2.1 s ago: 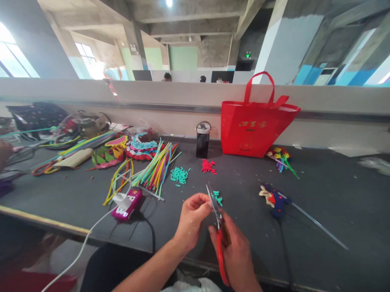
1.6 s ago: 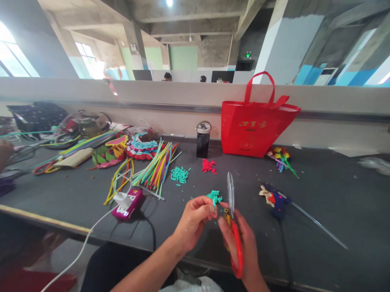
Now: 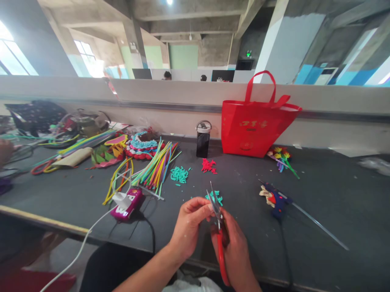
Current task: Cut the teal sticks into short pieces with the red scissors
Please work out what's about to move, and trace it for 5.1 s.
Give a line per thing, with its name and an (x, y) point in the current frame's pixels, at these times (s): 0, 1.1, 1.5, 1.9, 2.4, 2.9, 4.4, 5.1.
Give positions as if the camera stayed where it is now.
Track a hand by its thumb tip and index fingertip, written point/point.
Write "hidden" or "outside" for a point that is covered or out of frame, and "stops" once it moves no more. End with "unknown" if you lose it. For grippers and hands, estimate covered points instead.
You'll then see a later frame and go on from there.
red-handled scissors: (219, 227) (221, 228) (233, 227) (240, 215) (239, 213) (221, 228) (221, 228) (248, 231)
short teal stick piece: (213, 208) (217, 210) (216, 208) (220, 219) (219, 211) (211, 207) (212, 205) (198, 190)
left hand: (215, 206)/(213, 210) (219, 211)/(217, 212) (218, 212)/(217, 216) (221, 222)/(220, 225) (220, 215)/(217, 219) (214, 208)/(212, 211) (213, 208)/(211, 211) (199, 194)/(199, 198)
right hand: (218, 231)/(219, 209) (220, 230)/(217, 210) (224, 222)/(225, 210) (225, 216)/(227, 198) (225, 212)/(226, 198) (222, 231)/(219, 208) (223, 229)/(219, 213) (236, 243)/(234, 220)

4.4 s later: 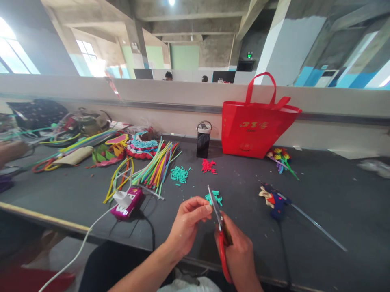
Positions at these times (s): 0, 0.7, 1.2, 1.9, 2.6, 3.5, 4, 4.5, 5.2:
red-handled scissors: (221, 228) (247, 231) (226, 229) (226, 226) (225, 225) (234, 222) (226, 225) stops
short teal stick piece: (211, 204) (198, 189) (205, 195) (208, 199) (208, 199) (206, 195) (206, 196) (208, 195) (208, 193)
left hand: (213, 207)/(211, 210) (199, 193)/(199, 198) (207, 199)/(207, 200) (212, 203)/(211, 205) (211, 203)/(211, 204) (207, 199)/(207, 201) stops
right hand: (222, 229)/(219, 213) (235, 242)/(234, 220) (231, 240)/(231, 219) (231, 236)/(231, 215) (231, 237)/(230, 215) (233, 233)/(235, 214) (229, 236)/(228, 216) (229, 238)/(230, 218) (230, 237)/(232, 218)

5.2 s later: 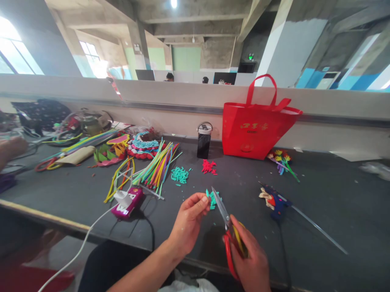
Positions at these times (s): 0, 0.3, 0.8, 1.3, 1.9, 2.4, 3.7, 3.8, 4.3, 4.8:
red-handled scissors: (229, 226) (238, 218) (230, 204) (228, 204) (222, 224) (223, 226) (241, 226) (241, 225) (235, 229) (236, 217)
short teal stick piece: (208, 194) (209, 199) (219, 215) (212, 207) (205, 194) (206, 197) hidden hidden hidden hidden
short teal stick piece: hidden hidden hidden hidden hidden hidden hidden hidden (205, 202) (220, 209)
left hand: (209, 198)/(210, 203) (210, 202)/(210, 207) (217, 218)/(218, 224) (213, 211)/(212, 213) (206, 199)/(206, 202) (207, 200)/(207, 204) (195, 188)/(198, 188) (204, 199)/(205, 200) (203, 200)/(205, 202) (218, 209)/(217, 210)
right hand: (230, 238)/(232, 219) (229, 227)/(237, 209) (222, 213)/(229, 197) (223, 214)/(230, 197) (223, 235)/(226, 217) (223, 238)/(225, 218) (237, 234)/(244, 221) (237, 234)/(243, 220) (232, 237)/(238, 221) (227, 225)/(237, 208)

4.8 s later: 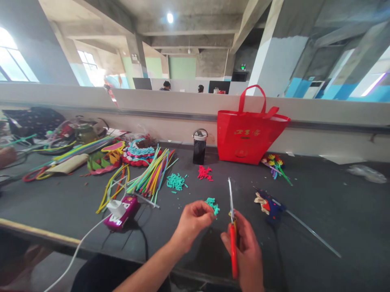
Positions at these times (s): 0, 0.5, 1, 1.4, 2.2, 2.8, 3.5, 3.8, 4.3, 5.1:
red-handled scissors: (232, 224) (227, 222) (227, 230) (220, 238) (221, 238) (233, 228) (229, 218) (227, 218) (219, 235) (219, 236)
short teal stick piece: (216, 216) (217, 232) (204, 205) (204, 205) (204, 206) (209, 215) (217, 227) (215, 226) (204, 205) (204, 204)
left hand: (214, 216)/(212, 217) (217, 235)/(217, 235) (205, 210)/(204, 211) (205, 209)/(204, 212) (207, 211)/(207, 215) (210, 217)/(209, 220) (217, 227)/(217, 231) (215, 226)/(213, 229) (206, 206)/(206, 211) (207, 208)/(207, 213)
right hand: (223, 233)/(233, 214) (219, 230)/(226, 212) (222, 237)/(230, 220) (217, 247)/(222, 227) (221, 246)/(222, 229) (223, 232)/(231, 219) (219, 224)/(227, 209) (219, 225)/(226, 209) (214, 243)/(222, 227) (216, 243)/(223, 227)

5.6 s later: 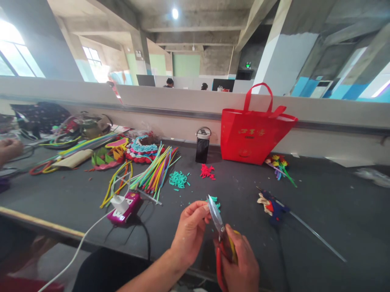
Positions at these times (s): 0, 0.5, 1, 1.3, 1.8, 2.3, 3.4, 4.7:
red-handled scissors: (222, 235) (223, 233) (222, 234) (222, 233) (232, 216) (233, 214) (221, 231) (230, 214)
short teal stick piece: (208, 201) (207, 201) (207, 201) (209, 202) (218, 218) (220, 222) (207, 202) (217, 214)
left hand: (210, 206)/(211, 210) (208, 204)/(209, 209) (208, 204)/(209, 209) (211, 206)/(211, 211) (217, 220)/(219, 226) (220, 222)/(219, 226) (209, 204)/(209, 208) (215, 218)/(218, 222)
right hand: (219, 241)/(225, 225) (219, 240)/(227, 226) (219, 241)/(225, 226) (219, 240)/(225, 227) (224, 219)/(231, 206) (222, 220)/(230, 206) (220, 237)/(224, 224) (221, 217)/(229, 205)

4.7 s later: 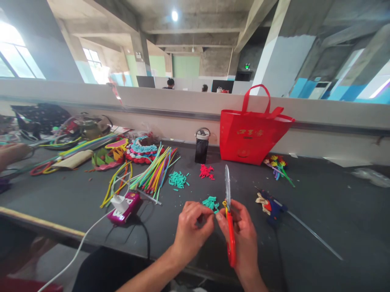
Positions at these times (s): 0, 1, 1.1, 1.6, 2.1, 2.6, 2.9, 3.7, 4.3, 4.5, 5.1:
red-handled scissors: (229, 213) (223, 227) (220, 230) (220, 231) (220, 232) (221, 233) (222, 232) (235, 234) (239, 235) (235, 235) (235, 235)
short teal stick piece: (215, 213) (205, 199) (205, 198) (206, 201) (206, 202) (206, 202) (207, 202) (180, 181) hidden hidden hidden
left hand: (214, 217)/(217, 221) (205, 204)/(205, 208) (206, 203)/(206, 206) (208, 206)/(207, 208) (208, 207)/(207, 208) (209, 207)/(208, 209) (209, 207)/(207, 209) (179, 184)/(184, 184) (209, 199)/(209, 201) stops
right hand: (220, 215)/(227, 204) (216, 229)/(224, 216) (215, 236)/(222, 222) (217, 237)/(222, 224) (217, 237)/(223, 225) (220, 238)/(223, 226) (219, 237)/(223, 227) (228, 235)/(234, 228) stops

